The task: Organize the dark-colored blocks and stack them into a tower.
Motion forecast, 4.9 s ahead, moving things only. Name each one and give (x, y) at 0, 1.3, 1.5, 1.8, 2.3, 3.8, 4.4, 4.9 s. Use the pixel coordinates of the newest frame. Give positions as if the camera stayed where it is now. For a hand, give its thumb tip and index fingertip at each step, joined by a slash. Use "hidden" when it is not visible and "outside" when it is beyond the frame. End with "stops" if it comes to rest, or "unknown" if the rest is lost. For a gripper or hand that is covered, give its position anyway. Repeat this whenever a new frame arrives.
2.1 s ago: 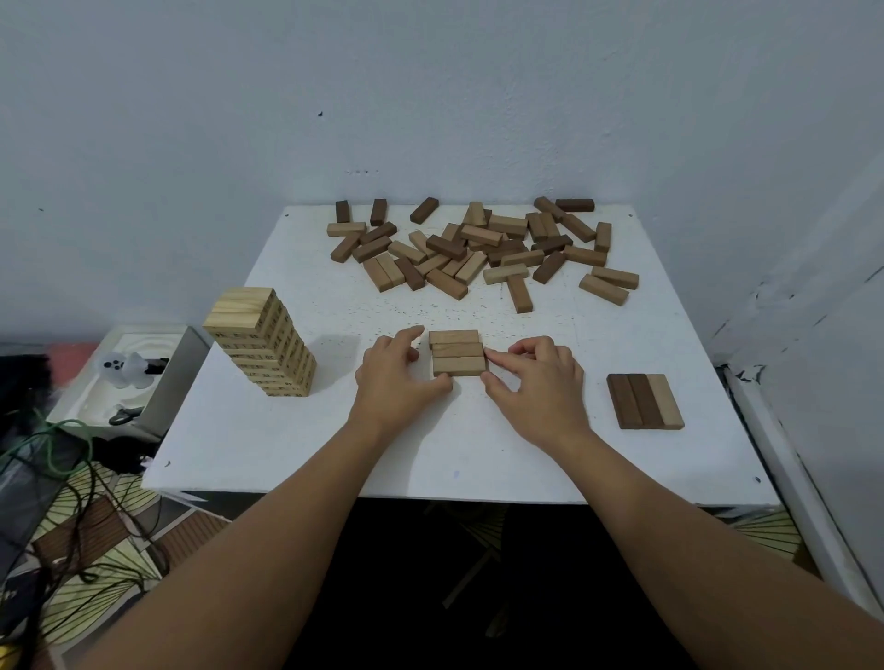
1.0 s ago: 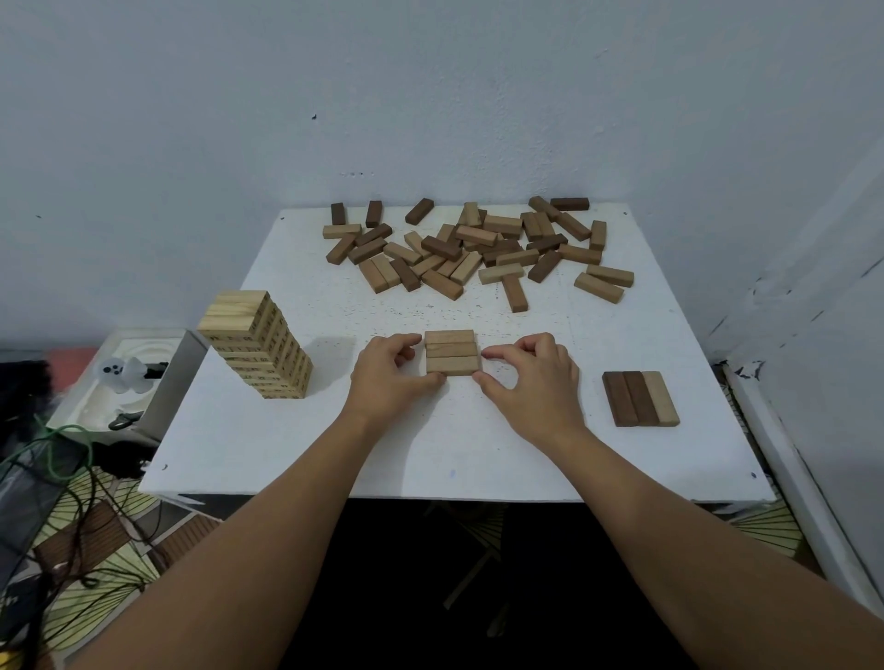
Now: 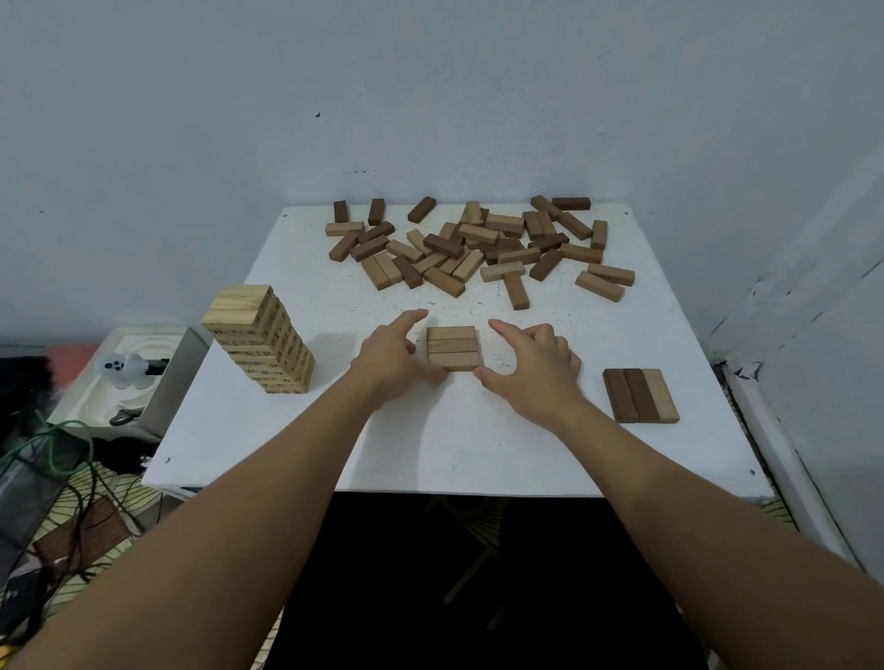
row of three light wooden blocks: (454, 347) (641, 382) (643, 385) (646, 386) (648, 391) (661, 394) (651, 393) (648, 391)
left hand: (449, 371)/(426, 310) (637, 405)/(619, 355) (642, 409)/(624, 359) (644, 408)/(625, 361) (640, 431)/(617, 359) (637, 343)/(647, 328) (646, 428)/(616, 356) (640, 423)/(619, 364)
right hand: (478, 364)/(493, 316) (667, 413)/(650, 349) (667, 417)/(653, 354) (672, 418)/(654, 356) (674, 426)/(662, 350) (706, 360)/(688, 336) (666, 430)/(660, 352) (663, 422)/(661, 356)

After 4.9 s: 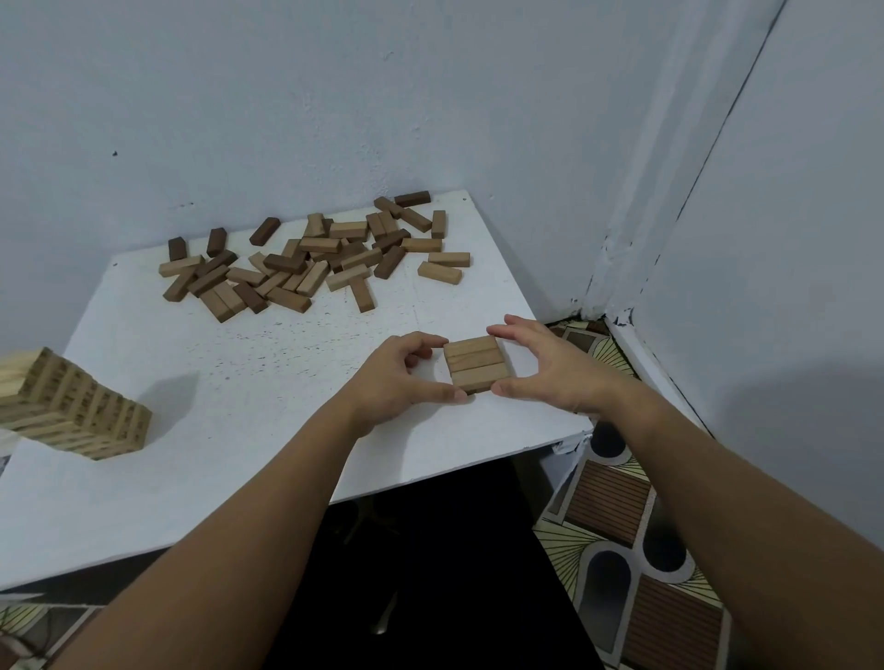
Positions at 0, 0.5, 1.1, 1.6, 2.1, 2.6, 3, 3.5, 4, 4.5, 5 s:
medium brown wooden block: (362, 294) (362, 294) (362, 294) (359, 294) (364, 305) (309, 364) (287, 387) (292, 389) (287, 410) stops
pair of tan wooden blocks: (445, 267) (445, 267) (445, 267) (437, 266) (394, 291) (334, 362) (309, 396) (310, 401) (314, 405) stops
left hand: (468, 394)/(450, 342) (467, 393)/(450, 343) (407, 330)/(389, 309) (363, 313)/(353, 287) (368, 320)/(360, 301) (342, 390)/(314, 377) (313, 422)/(295, 399) (306, 427)/(283, 382) (293, 445)/(285, 376) (300, 439)/(303, 378) (304, 441)/(296, 386)
right hand: (493, 387)/(487, 327) (493, 386)/(488, 325) (496, 308)/(488, 287) (446, 277)/(448, 252) (394, 300)/(407, 299) (343, 365)/(345, 372) (333, 388)/(326, 376) (323, 404)/(331, 370) (318, 418)/(329, 368) (319, 434)/(321, 374) (317, 435)/(313, 371)

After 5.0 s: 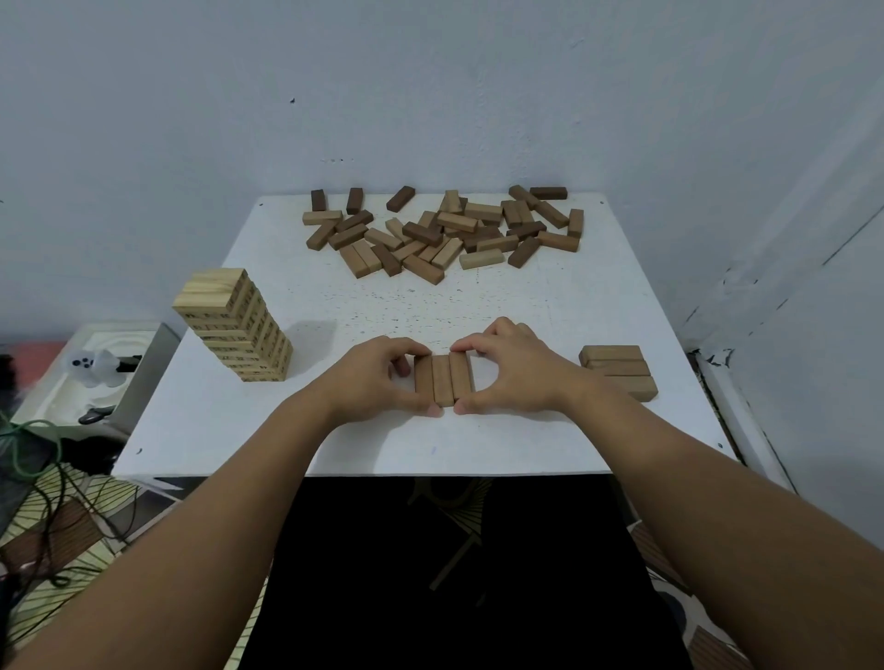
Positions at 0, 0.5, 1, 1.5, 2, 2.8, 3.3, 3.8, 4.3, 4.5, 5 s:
medium brown wooden block: (424, 378) (424, 375) (535, 337) (601, 358) stops
pair of tan wooden blocks: (452, 378) (452, 375) (565, 337) (627, 360) stops
brown wooden block: (424, 269) (424, 269) (424, 269) (424, 269) (424, 269) (424, 269) (425, 270) (443, 286) (442, 297) stops
pale wooden block: (482, 258) (482, 258) (482, 258) (482, 258) (482, 258) (482, 258) (482, 258) (477, 260) (465, 288) (465, 295) (458, 295)
tan wooden block: (497, 243) (497, 243) (497, 243) (497, 243) (497, 243) (497, 243) (497, 243) (497, 243) (497, 243) (490, 250) (479, 279)
left hand: (440, 409)/(433, 355) (442, 406)/(437, 353) (556, 371)/(547, 312) (626, 387)/(609, 332) (612, 398)/(589, 329) (618, 396)/(587, 322) (474, 296)/(449, 275) (448, 298)/(454, 291) (459, 300)/(447, 277) (459, 300)/(449, 271) (460, 307)/(453, 285)
right hand: (454, 406)/(450, 344) (456, 402)/(447, 342) (579, 370)/(560, 304) (635, 390)/(621, 328) (645, 397)/(632, 327) (643, 392)/(629, 319) (551, 293)/(537, 265) (502, 278)/(485, 244) (479, 263)/(473, 261) (501, 267)/(487, 243) (491, 274)/(478, 284)

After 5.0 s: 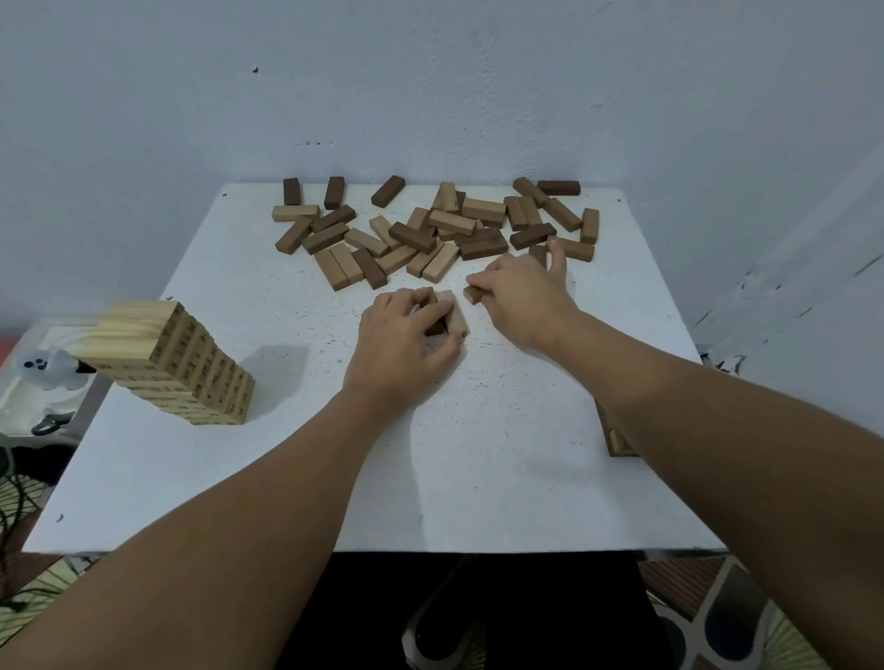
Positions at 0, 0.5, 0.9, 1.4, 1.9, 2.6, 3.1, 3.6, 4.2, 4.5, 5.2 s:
brown wooden block: (432, 315) (431, 335) (427, 391) (419, 396) (435, 388) (437, 380) (437, 378) (437, 379) (438, 378) (438, 379) (585, 347)
pale wooden block: (453, 314) (450, 335) (443, 405) (441, 407) (441, 409) (442, 398) (442, 396) (442, 397) (443, 396) (442, 397) (586, 368)
tan wooden block: (478, 292) (469, 333) (465, 401) (463, 403) (456, 419) (447, 412) (445, 411) (445, 413) (447, 413) (446, 413) (585, 387)
left hand: (456, 332)/(447, 302) (453, 349)/(450, 332) (476, 453)/(449, 397) (476, 443)/(425, 379) (446, 447)/(425, 373) (435, 427)/(405, 388) (435, 430)/(400, 377) (440, 436)/(415, 364) (440, 434)/(421, 372) (444, 439)/(425, 379) (577, 405)/(562, 337)
right hand: (493, 290)/(477, 299) (476, 313)/(478, 341) (473, 395)/(478, 360) (470, 399)/(480, 370) (478, 422)/(478, 388) (477, 419)/(481, 392) (476, 417)/(476, 389) (475, 416)/(476, 387) (472, 413)/(479, 349) (476, 425)/(452, 351) (614, 405)/(596, 322)

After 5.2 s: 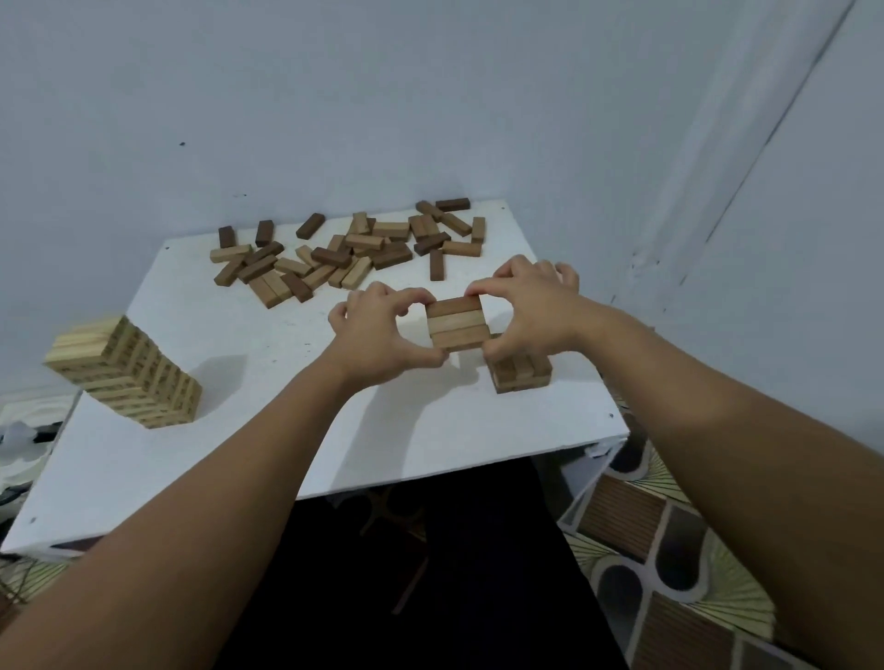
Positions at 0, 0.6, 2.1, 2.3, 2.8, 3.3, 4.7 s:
brown wooden block: (453, 307) (518, 327) stops
pale wooden block: (456, 322) (520, 341) stops
tan wooden block: (460, 337) (524, 356) stops
left hand: (449, 348)/(439, 304) (515, 364)/(501, 322) (491, 357)/(478, 332) (504, 367)/(479, 336) (515, 375)/(490, 318) (512, 326)/(461, 295) (477, 316)/(507, 315)
right hand: (482, 346)/(464, 290) (547, 364)/(525, 309) (560, 323)/(556, 313) (558, 350)/(560, 321) (538, 362)/(531, 305) (551, 340)/(556, 295) (560, 313)/(532, 303)

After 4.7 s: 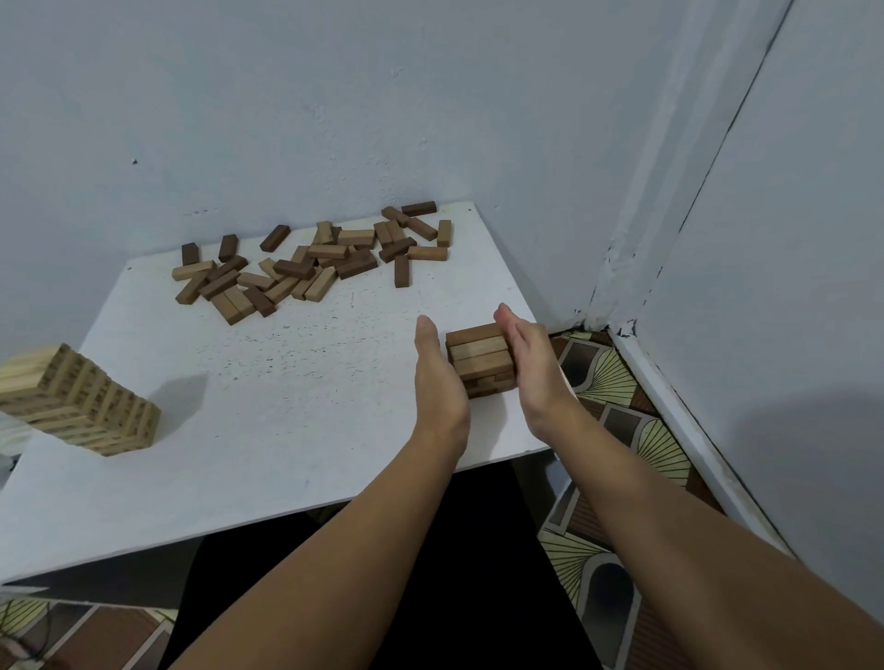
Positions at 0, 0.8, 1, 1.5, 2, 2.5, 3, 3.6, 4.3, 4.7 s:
dark brown wooden block: (402, 271) (402, 271) (402, 271) (402, 271) (402, 271) (401, 268) (396, 272) (375, 296) (284, 423) (290, 426)
reddish-brown wooden block: (428, 253) (428, 253) (428, 253) (428, 253) (428, 253) (418, 250) (408, 266) (389, 295) (300, 419) (308, 422)
light tan wooden block: (445, 233) (445, 233) (445, 233) (445, 233) (445, 233) (445, 233) (444, 226) (406, 292) (327, 409) (334, 409)
left hand: (428, 324)/(460, 321) (446, 320)/(472, 322) (450, 316)/(454, 323) (419, 311)/(435, 308) (377, 284)/(373, 267) (395, 281)/(392, 274) (417, 278)/(399, 250) (393, 310)/(393, 299) (311, 442)/(309, 411) (295, 457)/(285, 377)
right hand: (514, 315)/(490, 306) (511, 327)/(484, 325) (508, 328)/(493, 311) (527, 304)/(510, 290) (441, 282)/(432, 261) (430, 261)/(414, 249) (443, 257)/(438, 233) (413, 292)/(401, 296) (326, 423)/(318, 427) (324, 450)/(326, 365)

